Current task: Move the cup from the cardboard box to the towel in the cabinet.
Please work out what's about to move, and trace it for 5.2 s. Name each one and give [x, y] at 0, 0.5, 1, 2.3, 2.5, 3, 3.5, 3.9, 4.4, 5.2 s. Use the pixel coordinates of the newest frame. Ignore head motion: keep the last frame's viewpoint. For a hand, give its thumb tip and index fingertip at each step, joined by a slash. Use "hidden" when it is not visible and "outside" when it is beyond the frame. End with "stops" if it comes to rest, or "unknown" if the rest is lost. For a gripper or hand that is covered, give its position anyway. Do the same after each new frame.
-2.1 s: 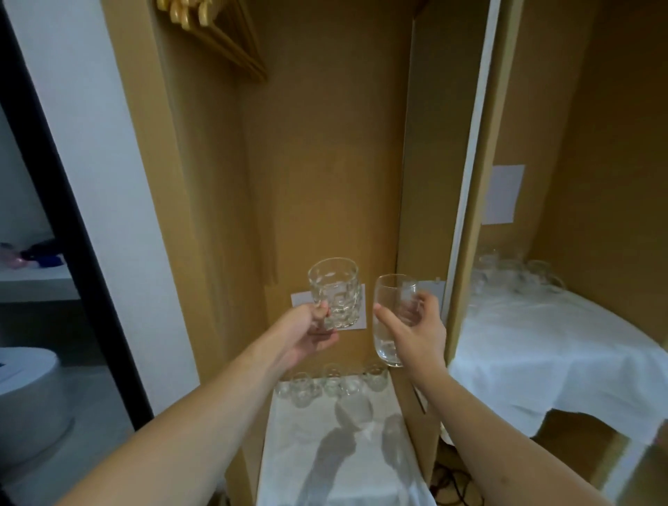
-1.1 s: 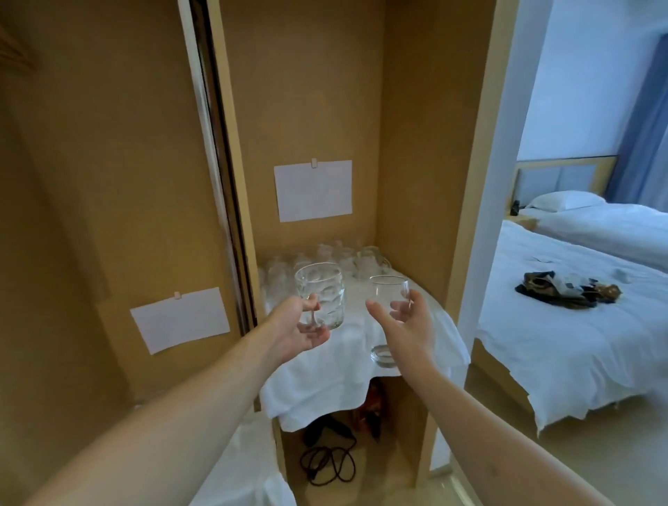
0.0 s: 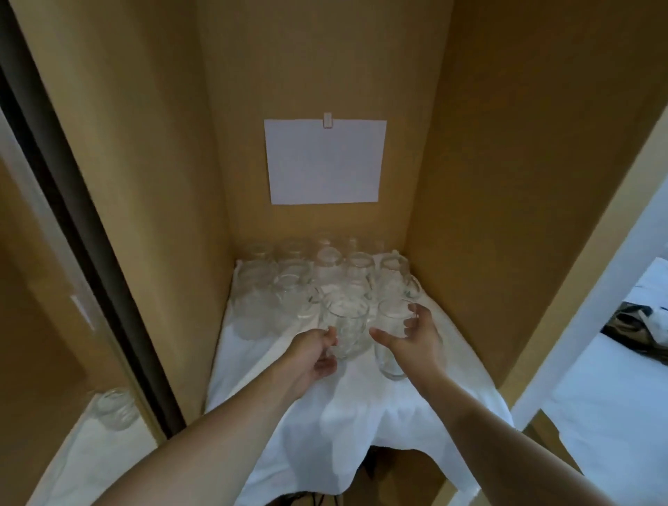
dimpled glass mug: [347, 326] [343, 322] [335, 326] [339, 328] [338, 325] [326, 317] [326, 315] [328, 311] stops
tall clear glass: [395, 339] [389, 317] [385, 318] [392, 300] [398, 283] [365, 285] [359, 295] [369, 291] [362, 310] [362, 310]
left hand: [336, 332]/[338, 343] [354, 338]/[350, 348] [350, 351]/[326, 319] [348, 340]/[348, 295] [333, 329]/[343, 293] [327, 305]/[329, 283] [336, 302]/[330, 283] [353, 291]/[337, 263] [340, 301]/[320, 269] [158, 474]/[123, 423]
right hand: [369, 327]/[407, 303] [371, 326]/[393, 293] [376, 348]/[391, 316] [385, 328]/[403, 299] [390, 304]/[408, 266] [366, 305]/[364, 263] [356, 297]/[357, 257] [372, 292]/[377, 252] [350, 302]/[348, 267] [203, 448]/[203, 382]

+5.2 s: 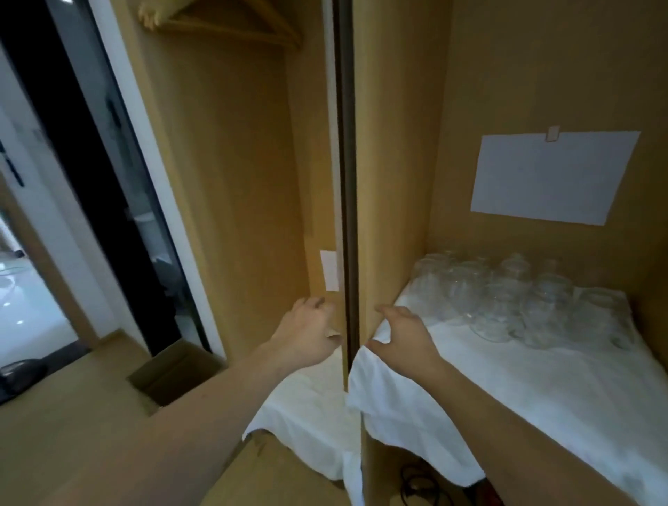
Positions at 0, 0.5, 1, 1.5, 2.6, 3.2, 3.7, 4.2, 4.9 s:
tall clear glass: hidden hidden hidden [311, 320] [311, 320] [311, 320] [310, 319] [303, 324] [293, 264]
dimpled glass mug: hidden [321, 333] [321, 333] [321, 333] [321, 333] [321, 333] [321, 333] [320, 342] [322, 274]
left hand: [342, 335]/[335, 303] [232, 359]/[232, 325] [232, 334]/[230, 313] [262, 317]/[261, 303] [285, 295]/[281, 294] [308, 313]/[298, 307] [316, 322]/[310, 312] [311, 324]/[303, 317] [295, 259]/[292, 257]
right hand: [366, 338]/[377, 305] [251, 383]/[272, 348] [253, 344]/[270, 323] [274, 329]/[288, 317] [293, 321]/[310, 319] [317, 336]/[333, 334] [318, 346]/[326, 344] [314, 359]/[315, 355] [311, 283]/[313, 287]

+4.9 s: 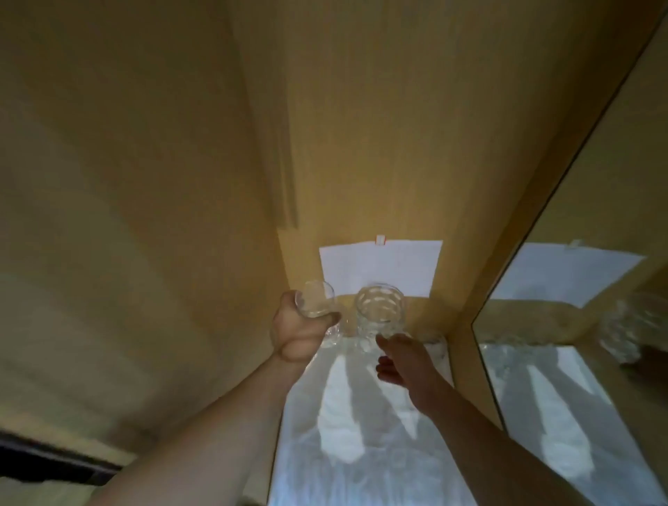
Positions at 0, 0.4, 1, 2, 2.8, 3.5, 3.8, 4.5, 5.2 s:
tall clear glass: [317, 310] [310, 237] [286, 476] hidden outside outside outside outside outside
dimpled glass mug: [380, 311] [428, 244] [618, 390] hidden outside outside outside outside outside
left hand: [344, 314]/[311, 297] [336, 215]/[280, 196] unknown
right hand: [375, 339]/[385, 348] [434, 255]/[439, 297] outside unknown

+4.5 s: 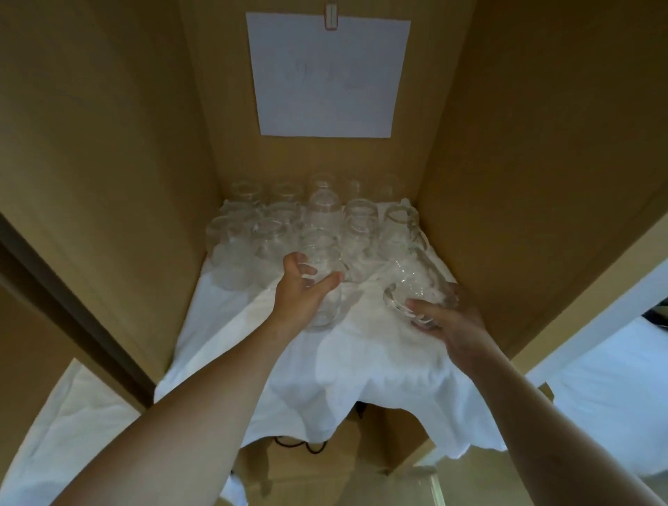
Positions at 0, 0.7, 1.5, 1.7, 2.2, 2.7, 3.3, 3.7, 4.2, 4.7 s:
tall clear glass: [322, 295] [323, 294] [326, 297] [326, 302] [311, 307] [279, 297] [225, 278] stops
dimpled glass mug: [415, 287] [399, 271] [398, 262] stops
left hand: [342, 271]/[310, 257] [345, 274]/[311, 257] [352, 285]/[318, 261] [351, 289]/[313, 267] [311, 272]/[278, 287] [231, 350]/[198, 316] [233, 354]/[217, 320] [236, 357]/[223, 326] [229, 364]/[216, 328] [194, 486]/[165, 428]
right hand: [403, 306]/[419, 281] [406, 276]/[403, 238] [392, 280]/[390, 237] [367, 308]/[372, 270] [316, 357]/[331, 297] [252, 311]/[255, 257] [190, 288]/[211, 244] [189, 283]/[209, 239] [222, 316]/[243, 269] [220, 427]/[236, 358]

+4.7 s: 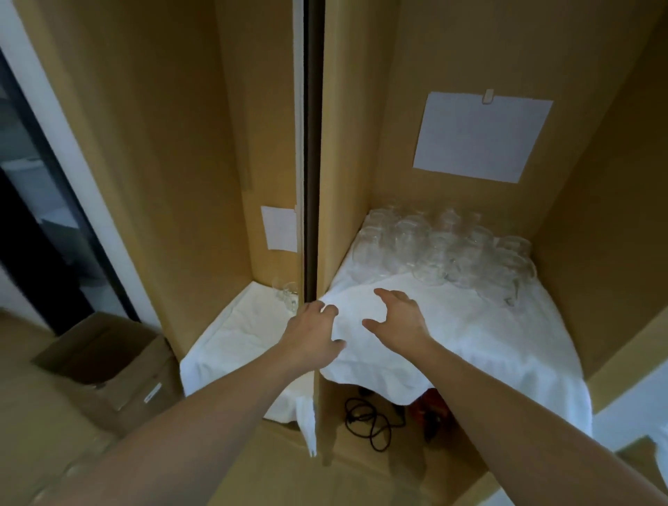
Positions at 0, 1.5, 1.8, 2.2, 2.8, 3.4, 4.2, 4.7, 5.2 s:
tall clear glass: hidden [282, 289] [282, 289] [282, 289] [282, 289] [280, 287] [253, 278] [237, 233] [191, 163]
dimpled glass mug: hidden [294, 296] [294, 296] [294, 296] [294, 296] [294, 296] [280, 293] [265, 243] [230, 173]
left hand: [346, 337]/[335, 306] [169, 312]/[171, 291] [187, 287]/[187, 270] [231, 266]/[230, 257] [268, 274]/[263, 269] [281, 284]/[276, 273] [255, 274]/[252, 263] [231, 227]/[229, 218] [175, 146]/[171, 133]
right hand: [363, 317]/[378, 287] [192, 319]/[218, 296] [204, 297]/[227, 280] [242, 282]/[261, 276] [278, 292]/[292, 295] [284, 306]/[288, 308] [267, 307]/[269, 306] [253, 255]/[257, 253] [210, 180]/[226, 186]

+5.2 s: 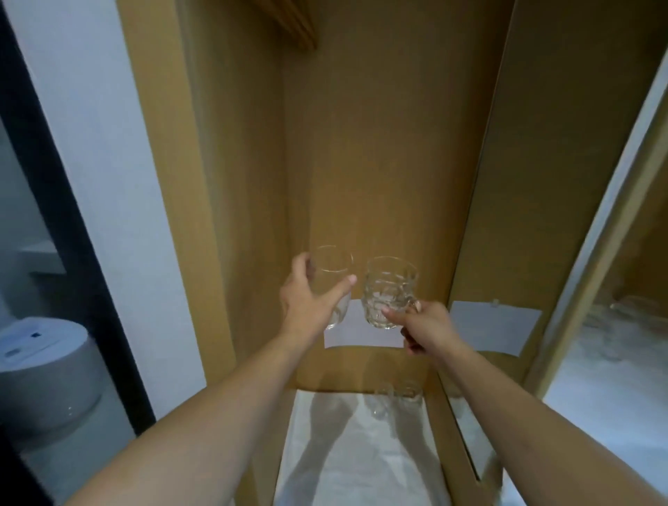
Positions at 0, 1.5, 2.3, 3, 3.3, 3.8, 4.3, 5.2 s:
tall clear glass: [331, 287] outside [632, 376] [599, 372] [594, 374] [579, 368] [576, 362] [552, 343]
dimpled glass mug: [389, 293] outside outside outside [662, 379] stops
left hand: [355, 279]/[317, 257] outside outside/[638, 337] [666, 373]/[610, 350] [657, 373]/[609, 352] [646, 398]/[601, 353] [643, 374]/[589, 346] [612, 375]/[582, 329]
right hand: [381, 309]/[415, 315] outside outside outside outside outside/[652, 375] outside/[656, 380] outside/[658, 382]

